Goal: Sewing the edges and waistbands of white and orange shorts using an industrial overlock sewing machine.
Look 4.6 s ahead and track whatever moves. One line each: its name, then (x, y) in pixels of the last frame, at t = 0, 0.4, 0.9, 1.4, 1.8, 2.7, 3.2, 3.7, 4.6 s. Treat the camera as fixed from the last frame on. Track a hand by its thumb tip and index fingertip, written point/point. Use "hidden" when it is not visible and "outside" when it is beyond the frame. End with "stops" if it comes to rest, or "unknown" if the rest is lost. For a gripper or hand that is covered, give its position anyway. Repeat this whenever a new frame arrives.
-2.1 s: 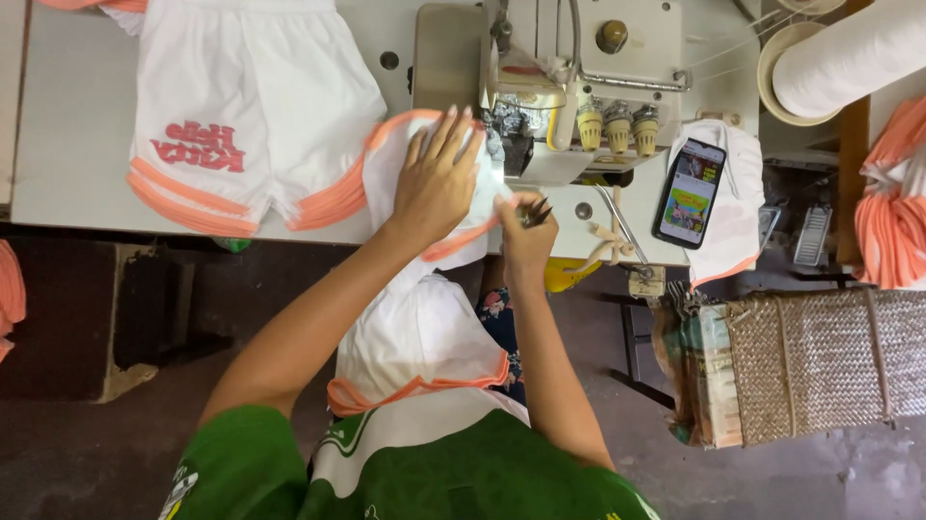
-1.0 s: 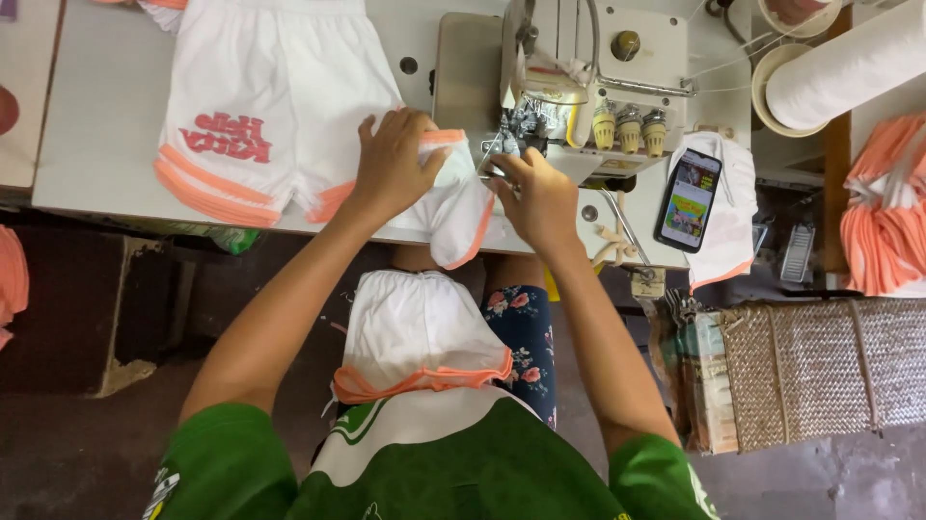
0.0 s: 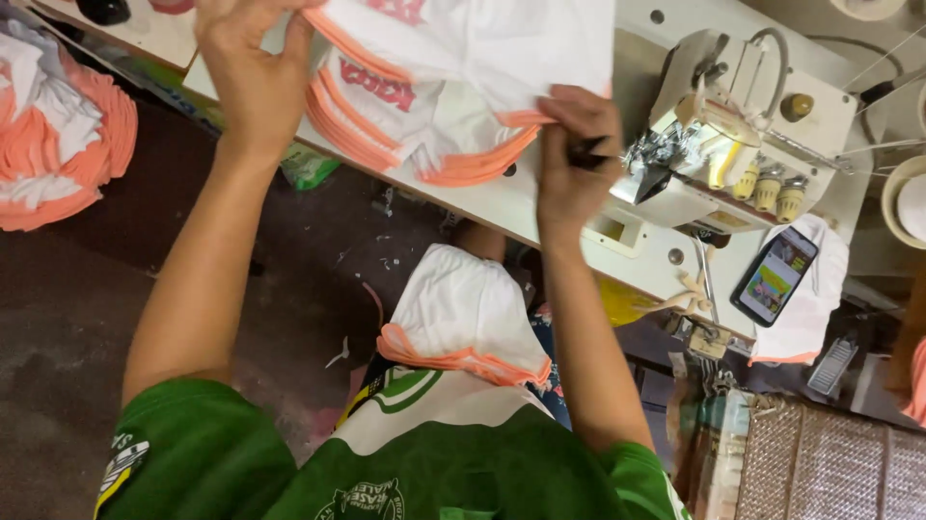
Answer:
white shorts with orange trim: (470, 40) (496, 64) stops
white shorts with orange trim: (463, 318) (463, 318) (461, 318) (463, 317) (470, 312) (547, 249) (539, 217) (559, 210) (555, 206)
black thread snips: (584, 152) (542, 269) (523, 357) (523, 285) (537, 290) (664, 273) (670, 249) (666, 242) (677, 235)
left hand: (301, 18)/(322, 12) (392, 269)/(396, 250) (438, 371)/(440, 370) (462, 274)/(465, 260) (471, 270)/(466, 261) (579, 189)/(585, 185) (637, 210)/(642, 180) (611, 147)/(624, 137) (625, 133)/(632, 135)
right hand: (552, 118)/(543, 110) (505, 271)/(507, 268) (505, 374)/(500, 365) (508, 288)/(507, 276) (506, 294)/(512, 282) (611, 259)/(625, 261) (635, 229)/(639, 227) (637, 222)/(643, 222) (647, 216)/(654, 217)

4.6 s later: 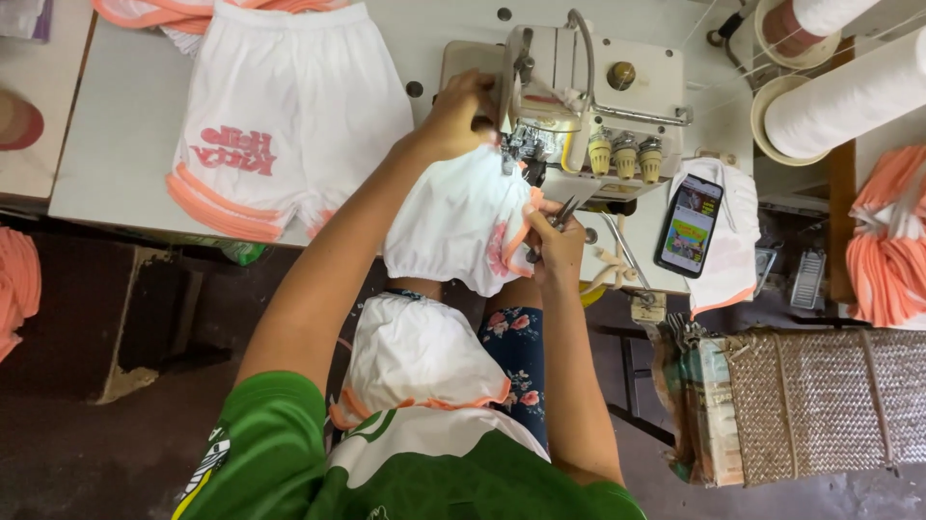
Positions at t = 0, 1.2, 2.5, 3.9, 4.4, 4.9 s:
white shorts with orange trim: (460, 217) (448, 203) (432, 108) (462, 208) (433, 209) (428, 235)
black thread snips: (561, 217) (556, 212) (536, 219) (535, 253) (488, 261) (489, 186)
left hand: (487, 134)/(493, 134) (520, 180)/(525, 180) (435, 171)/(436, 151) (484, 182)/(489, 151) (443, 179)/(451, 133) (430, 175)/(422, 180)
right hand: (528, 208)/(536, 206) (526, 203)/(522, 210) (503, 201)/(513, 227) (512, 231)/(519, 229) (472, 252)/(475, 252) (481, 190)/(480, 184)

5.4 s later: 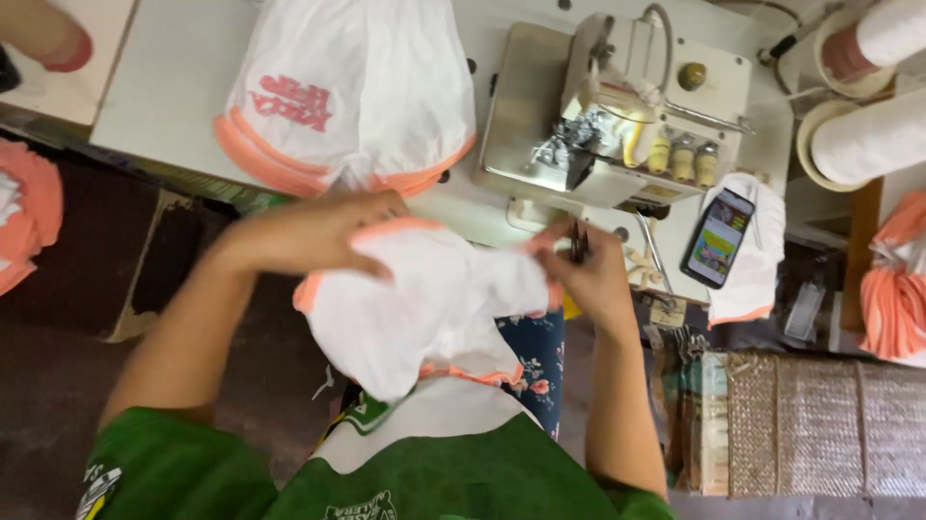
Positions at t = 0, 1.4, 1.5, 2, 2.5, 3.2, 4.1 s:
white shorts with orange trim: (420, 296) (347, 77) stops
white shorts with orange trim: (470, 361) (432, 334) (437, 332) (433, 292) (433, 291) (469, 271) (510, 204)
black thread snips: (579, 243) (501, 383) (507, 365) (478, 298) (473, 294) (572, 275) (614, 234)
left hand: (387, 238)/(404, 207) (407, 382)/(408, 388) (400, 366)/(407, 366) (415, 294)/(419, 278) (421, 291)/(422, 287) (472, 245)/(466, 238) (557, 181)/(562, 148)
right hand: (533, 248)/(534, 235) (498, 398)/(482, 385) (495, 375)/(489, 370) (467, 300)/(461, 288) (460, 297)/(460, 289) (529, 272)/(534, 269) (579, 214)/(583, 212)

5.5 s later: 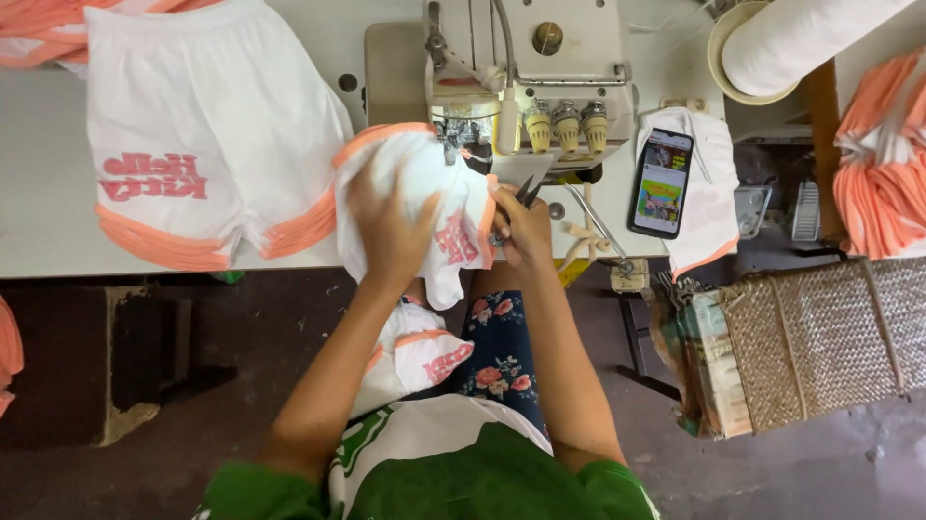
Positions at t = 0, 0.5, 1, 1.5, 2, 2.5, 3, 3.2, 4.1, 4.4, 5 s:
white shorts with orange trim: (417, 205) (386, 114) (373, 111) (374, 85) (396, 204) (400, 198) (404, 217) (409, 222) (247, 197) (191, 134) (205, 134)
white shorts with orange trim: (409, 354) (409, 354) (409, 354) (409, 354) (409, 354) (409, 354) (409, 354) (409, 354) (409, 354) (409, 354) (387, 346)
black thread snips: (527, 194) (504, 208) (490, 193) (508, 214) (484, 216) (488, 230) (449, 266) (459, 225) (415, 233) (288, 218) (445, 339)
left hand: (434, 193)/(404, 165) (427, 221)/(451, 190) (366, 189)/(394, 162) (347, 81)/(352, 100) (427, 179)/(438, 154) (431, 158)/(437, 130) (392, 187)/(392, 146) (394, 192)/(367, 143) outside outside (362, 398)/(350, 372)
right hand: (490, 185)/(488, 185) (463, 206)/(465, 212) (453, 180)/(463, 203) (472, 194)/(469, 217) (441, 210)/(451, 216) (462, 216)/(469, 209) (430, 260)/(426, 251) (439, 233)/(433, 204) (351, 202)/(342, 199) (254, 211)/(242, 207) (435, 359)/(441, 350)

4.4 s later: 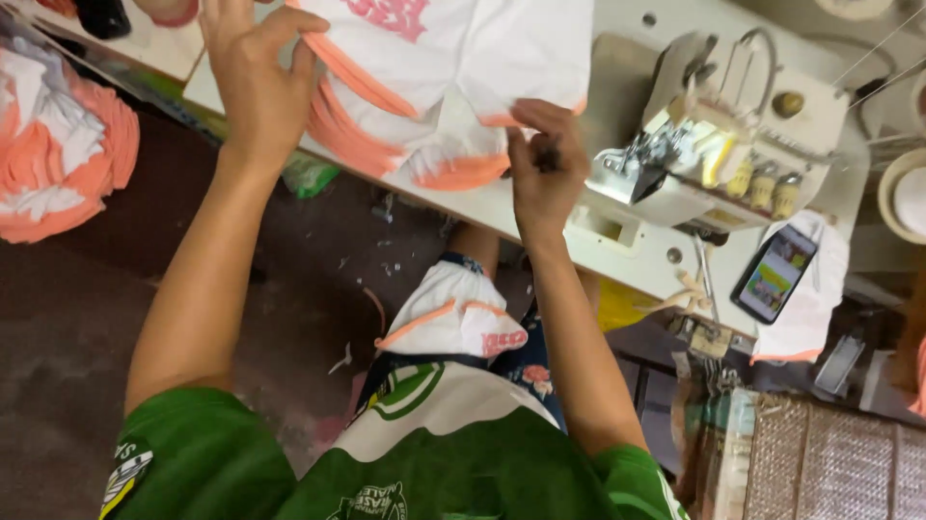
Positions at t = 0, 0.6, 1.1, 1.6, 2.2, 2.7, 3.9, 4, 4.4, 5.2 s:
white shorts with orange trim: (451, 315) (456, 311) (460, 316) (457, 315) (544, 273) (541, 218) (554, 206) (556, 209) (551, 193) (576, 111)
black thread snips: (546, 152) (510, 327) (493, 310) (481, 300) (642, 282) (645, 255) (655, 238) (659, 234) (655, 232) (643, 234)
left hand: (298, 44)/(321, 35) (426, 345)/(420, 317) (437, 308)/(435, 301) (438, 314)/(431, 307) (540, 256)/(536, 245) (612, 180)/(603, 179) (606, 117)/(612, 119) (590, 134)/(592, 139) (640, 181)/(641, 171) (567, 193)/(602, 191)
right hand: (517, 134)/(518, 126) (495, 341)/(502, 335) (475, 320)/(479, 315) (468, 320)/(470, 313) (589, 282)/(599, 281) (608, 236)/(611, 233) (629, 214)/(630, 222) (637, 211)/(627, 215) (634, 209)/(624, 213) (614, 207)/(609, 219)

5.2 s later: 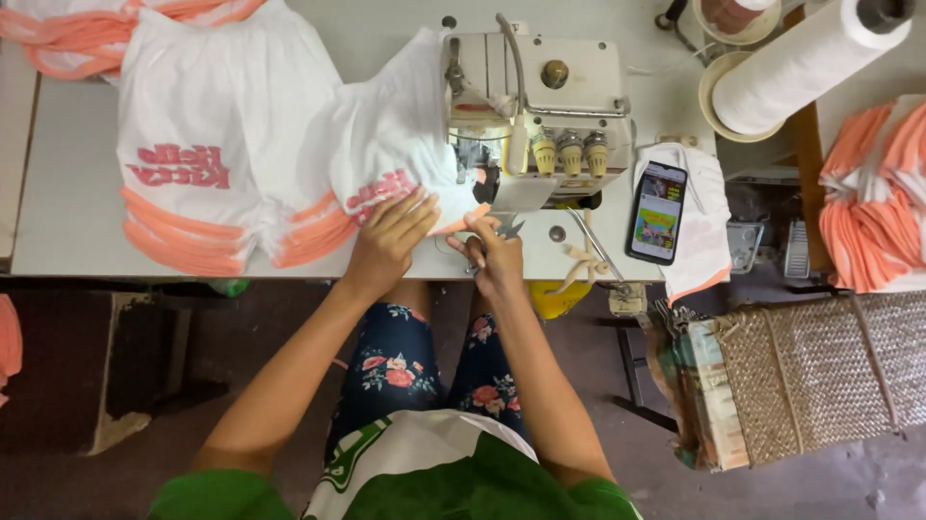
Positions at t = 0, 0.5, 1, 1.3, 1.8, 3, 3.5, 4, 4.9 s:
white shorts with orange trim: (398, 142) (384, 116) (428, 224) (387, 229) (403, 220) (384, 296) (164, 188) (241, 140) (242, 181)
black thread snips: (508, 231) (508, 230) (502, 229) (484, 235) (495, 257) (447, 245) (407, 233) (331, 210) (334, 235)
left hand: (411, 226)/(441, 212) (389, 174)/(399, 154) (366, 209)/(383, 213) (429, 200)/(442, 180) (445, 184)/(447, 156) (381, 276)/(380, 266) outside (150, 161)/(117, 145) (180, 173)/(189, 196)
right hand: (470, 217)/(472, 229) (474, 211)/(479, 238) (479, 212)/(455, 228) (444, 232)/(453, 240) (469, 236)/(477, 233) (432, 260)/(424, 222) (338, 194)/(315, 188) (352, 218)/(316, 187) (310, 241)/(322, 214)

